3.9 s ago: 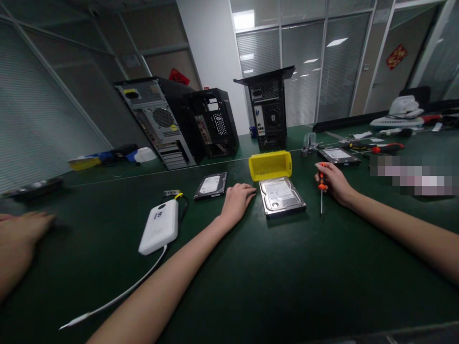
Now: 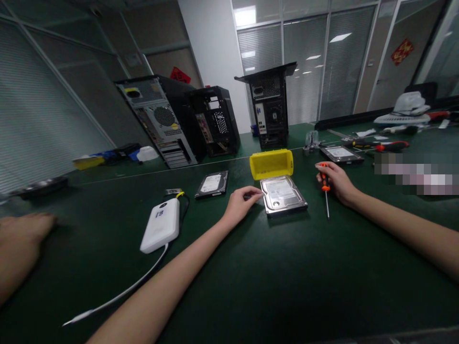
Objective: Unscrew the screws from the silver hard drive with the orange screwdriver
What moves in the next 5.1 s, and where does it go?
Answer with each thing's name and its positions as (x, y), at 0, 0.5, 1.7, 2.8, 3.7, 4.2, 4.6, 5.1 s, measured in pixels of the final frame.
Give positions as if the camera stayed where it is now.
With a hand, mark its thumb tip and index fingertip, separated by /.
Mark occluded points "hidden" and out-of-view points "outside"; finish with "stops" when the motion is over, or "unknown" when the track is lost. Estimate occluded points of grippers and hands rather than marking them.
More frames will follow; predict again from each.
left hand: (262, 195)/(264, 194) (261, 195)/(265, 195) (261, 197)/(264, 193) (254, 203)/(259, 201) (258, 193)/(262, 191) (263, 196)/(266, 193) stops

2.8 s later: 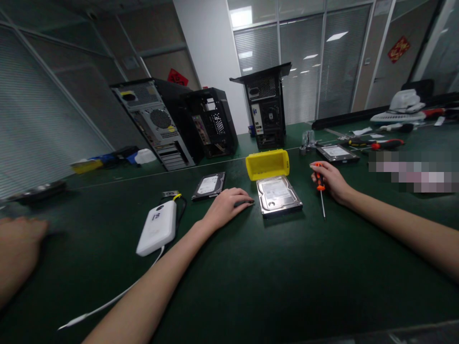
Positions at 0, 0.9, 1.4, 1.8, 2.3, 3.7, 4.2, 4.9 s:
left hand: (250, 204)/(255, 202) (254, 194)/(258, 192) (259, 197)/(262, 194) (259, 197)/(262, 193) (257, 197)/(261, 194) (257, 200)/(262, 197) stops

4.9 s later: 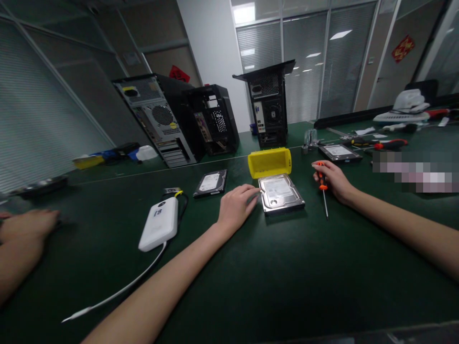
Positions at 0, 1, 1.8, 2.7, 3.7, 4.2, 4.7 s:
orange and black screwdriver: (323, 187) (286, 164) (272, 166) stops
right hand: (314, 166)/(312, 165) (288, 149)/(293, 139) (276, 150)/(286, 134) stops

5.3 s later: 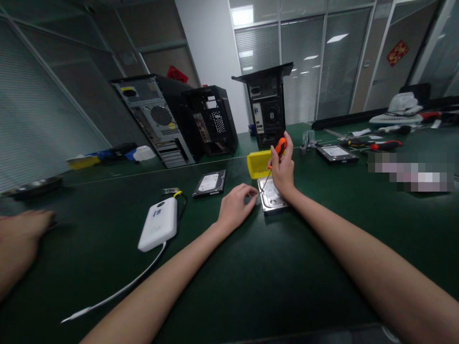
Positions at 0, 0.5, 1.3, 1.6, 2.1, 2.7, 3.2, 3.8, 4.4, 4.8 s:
right hand: (273, 151)/(285, 133) (274, 151)/(286, 134) (275, 151)/(288, 132) (277, 150)/(291, 132) (278, 150)/(292, 132) (276, 150)/(289, 134) (276, 150)/(290, 132) (273, 152)/(287, 131) (264, 156)/(273, 134) (262, 159)/(269, 137)

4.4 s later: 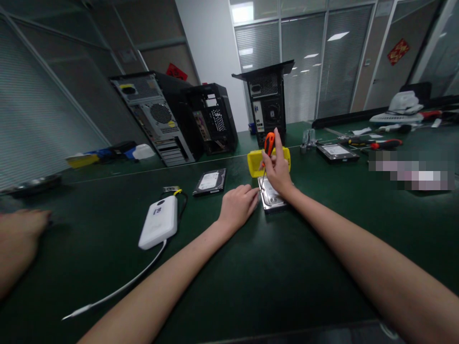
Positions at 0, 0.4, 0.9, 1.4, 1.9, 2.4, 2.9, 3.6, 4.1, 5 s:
right hand: (264, 154)/(273, 132) (262, 157)/(270, 135) (258, 160)/(266, 135) (261, 157)/(271, 135) (261, 158)/(269, 136) (260, 157)/(270, 135) (258, 159)/(265, 136) (258, 158)/(266, 136) (255, 160)/(263, 137) (256, 160)/(262, 138)

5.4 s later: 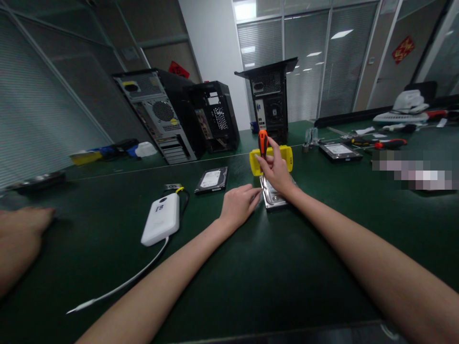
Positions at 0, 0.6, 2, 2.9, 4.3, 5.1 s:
orange and black screwdriver: (263, 160) (261, 161) (277, 162) hidden (277, 163) (275, 163)
left hand: (261, 195)/(261, 193) (261, 193)/(261, 191) (260, 192)/(263, 187) (250, 195)/(248, 193) (263, 189)/(263, 188) (265, 190)/(264, 189)
right hand: (258, 159)/(264, 138) (255, 160)/(257, 157) (279, 146)/(293, 136) unknown

